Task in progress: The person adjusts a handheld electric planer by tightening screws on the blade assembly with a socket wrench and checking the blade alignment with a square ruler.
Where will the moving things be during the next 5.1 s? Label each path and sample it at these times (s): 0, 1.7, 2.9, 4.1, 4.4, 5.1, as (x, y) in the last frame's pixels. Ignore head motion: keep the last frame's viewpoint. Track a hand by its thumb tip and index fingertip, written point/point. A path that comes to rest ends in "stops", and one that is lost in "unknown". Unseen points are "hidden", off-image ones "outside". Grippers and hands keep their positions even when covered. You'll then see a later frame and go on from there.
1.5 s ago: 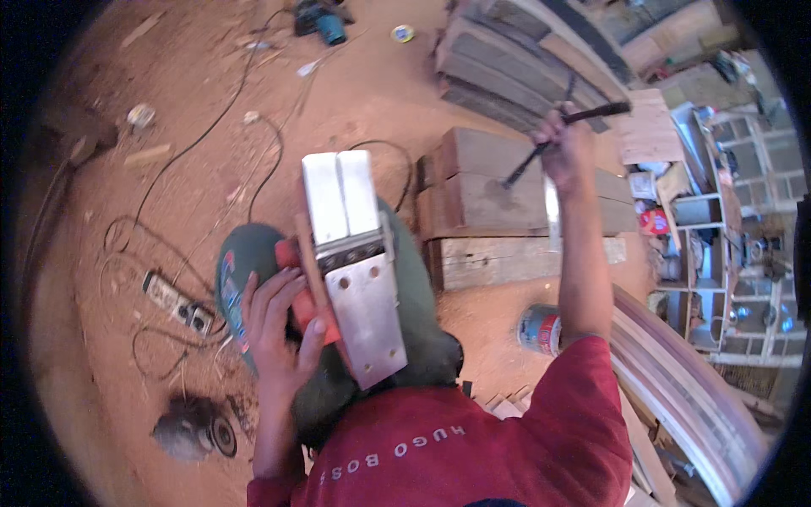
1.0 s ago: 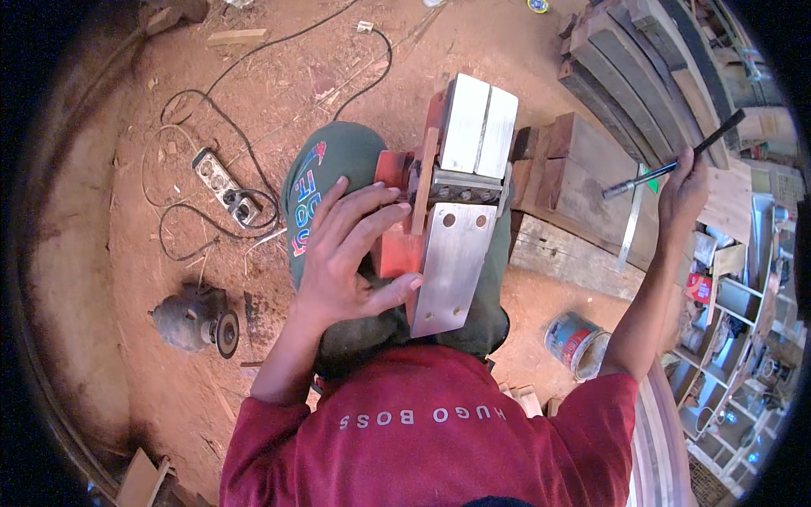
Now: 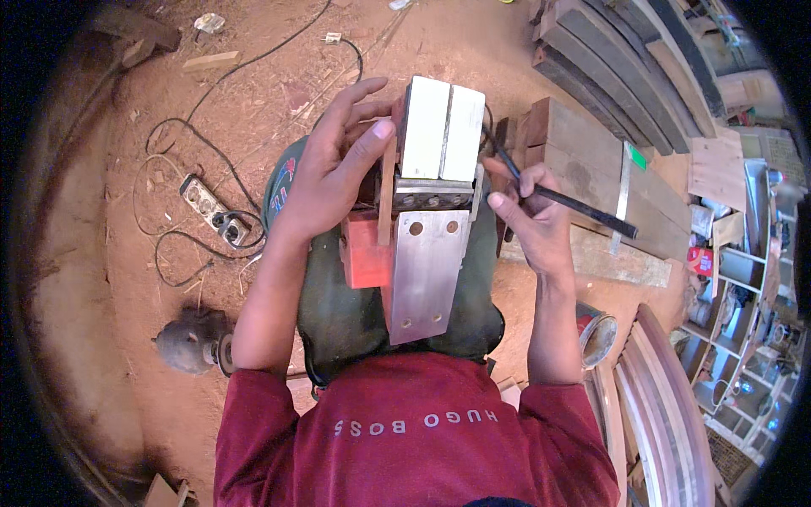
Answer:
black Y-shaped socket wrench: (525, 185) (585, 263) (585, 274) (579, 266) (575, 274) (548, 294)
left hand: (389, 125)/(382, 88) (396, 195)/(387, 129) (400, 199)/(390, 133) (411, 206)/(389, 131) stops
right hand: (493, 198)/(525, 196) (567, 282)/(568, 255) (575, 291)/(553, 266) (578, 285)/(555, 256) (571, 295)/(548, 269) (545, 308)/(521, 286)

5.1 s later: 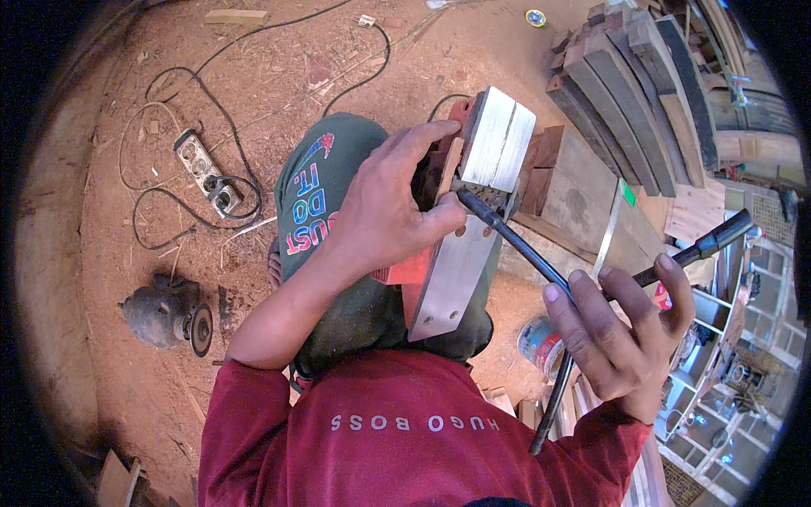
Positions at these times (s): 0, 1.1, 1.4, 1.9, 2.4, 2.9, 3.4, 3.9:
black Y-shaped socket wrench: (579, 302) (574, 293) (574, 295) (585, 298) (585, 296) (590, 292) (591, 295) (597, 286)
right hand: (572, 315)/(561, 293) (565, 306)/(556, 284) (572, 303)/(555, 288) (581, 310)/(567, 289) (579, 313)/(562, 286) (568, 302)/(585, 275) (589, 280)/(581, 249) (614, 280)/(581, 258)

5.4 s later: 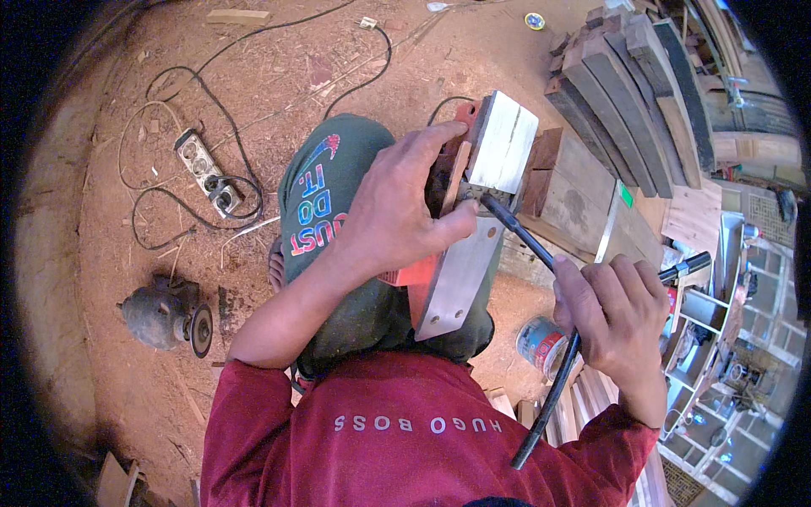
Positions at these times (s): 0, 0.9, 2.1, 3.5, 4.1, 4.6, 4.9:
orange electric planer with silver sole: (469, 214) (469, 212) (418, 197) (430, 195) (443, 200) (449, 186) (450, 188)
black Y-shaped socket wrench: (584, 294) (591, 304) (485, 117) (560, 319) (626, 249) (610, 241) (606, 223)
left hand: (466, 208)/(456, 130) (470, 229)/(452, 119) (385, 277)/(377, 256) (446, 87)/(419, 75) (397, 269)/(406, 234) (416, 261)/(426, 219) (419, 264)/(422, 223)
right hand: (574, 294)/(564, 259) (579, 292)/(581, 263) (483, 111)/(452, 115) (546, 308)/(560, 293) (590, 266)/(614, 241) (548, 259)/(585, 244) (548, 253)/(584, 228)

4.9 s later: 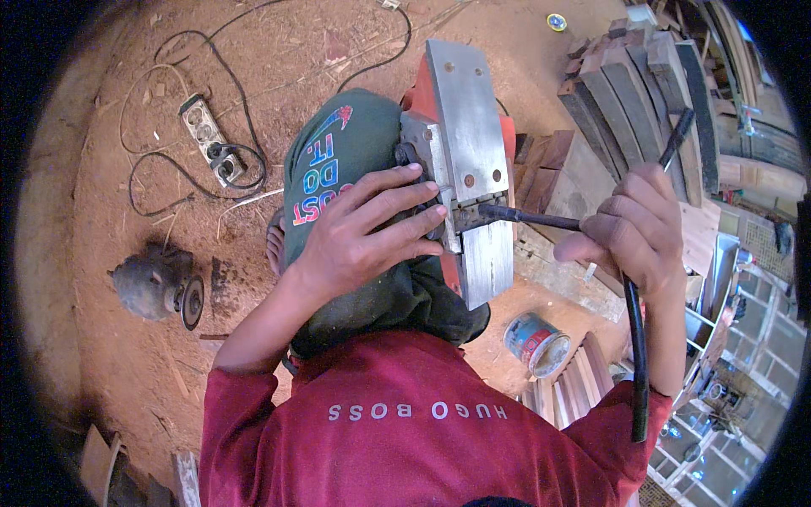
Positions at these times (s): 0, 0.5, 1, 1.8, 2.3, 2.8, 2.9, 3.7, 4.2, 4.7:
black Y-shaped socket wrench: (618, 231) (615, 227) (619, 229) (607, 236) (612, 242) (623, 233) (621, 231) (612, 238) (603, 235) (640, 259)
left hand: (428, 249)/(438, 209) (406, 221)/(485, 133) (438, 199)/(495, 128) (444, 198)/(500, 140) (456, 196)/(495, 132) (444, 192)/(495, 134) (443, 192)/(494, 134) (454, 190)/(481, 125) (457, 198)/(477, 130) (458, 195)/(488, 130)
right hand: (559, 252)/(597, 232) (555, 255)/(599, 240) (581, 210)/(603, 232) (578, 233)/(591, 232) (597, 217)/(605, 243) (618, 205)/(624, 231) (617, 202)/(624, 231) (608, 214)/(612, 236) (607, 209)/(613, 231) (640, 238)/(639, 252)

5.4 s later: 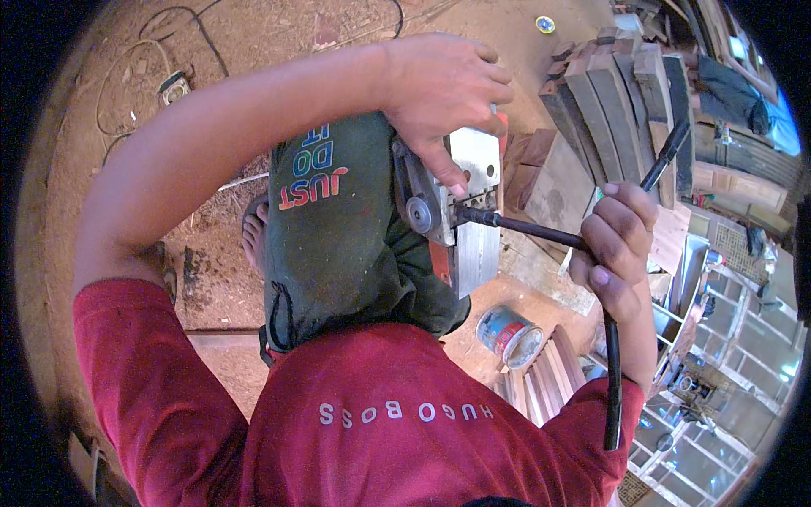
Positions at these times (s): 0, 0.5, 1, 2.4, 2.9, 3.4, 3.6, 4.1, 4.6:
black Y-shaped socket wrench: (604, 248) (600, 243) (598, 248) (614, 228) (607, 230) (637, 264) (619, 255) (610, 247) (595, 255)
left hand: (447, 180)/(486, 121) (450, 180)/(487, 123) (456, 181)/(482, 118) (456, 184)/(489, 123) (453, 181)/(495, 132) (462, 186)/(483, 120) (461, 188)/(482, 124) stops
right hand: (564, 243)/(583, 231) (572, 248)/(586, 251) (592, 222)/(601, 227) (607, 203)/(620, 211) (606, 206)/(614, 221) (645, 247)/(659, 259) (619, 233)/(635, 254) (568, 234)/(600, 244) (562, 274)/(586, 269)

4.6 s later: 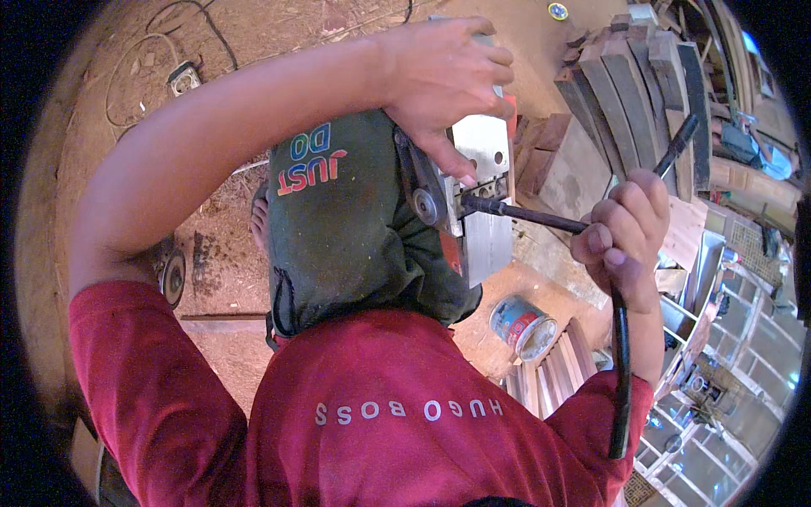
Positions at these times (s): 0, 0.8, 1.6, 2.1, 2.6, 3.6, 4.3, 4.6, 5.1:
orange electric planer with silver sole: (469, 158) (474, 157) (471, 161) (470, 165) (475, 156) (443, 153) (472, 134) (474, 131) (498, 143)
black Y-shaped socket wrench: (610, 233) (639, 230) (622, 229) (614, 235) (639, 261) (582, 193) (606, 205) (657, 200) (609, 193)
left hand: (464, 167)/(493, 102) (467, 165)/(497, 100) (465, 174)/(494, 106) (462, 174)/(490, 113) (460, 164)/(489, 100) (389, 221)/(395, 181) (411, 162)/(408, 134) (409, 165)/(410, 135) (427, 154)/(430, 125)
right hand: (574, 254)/(600, 248) (640, 203)/(647, 231) (616, 204)/(637, 223) (619, 206)/(623, 226) (646, 228)/(643, 243) (585, 186)/(580, 188) (611, 199)/(610, 197) (667, 191)/(675, 179) (602, 183)/(600, 184)

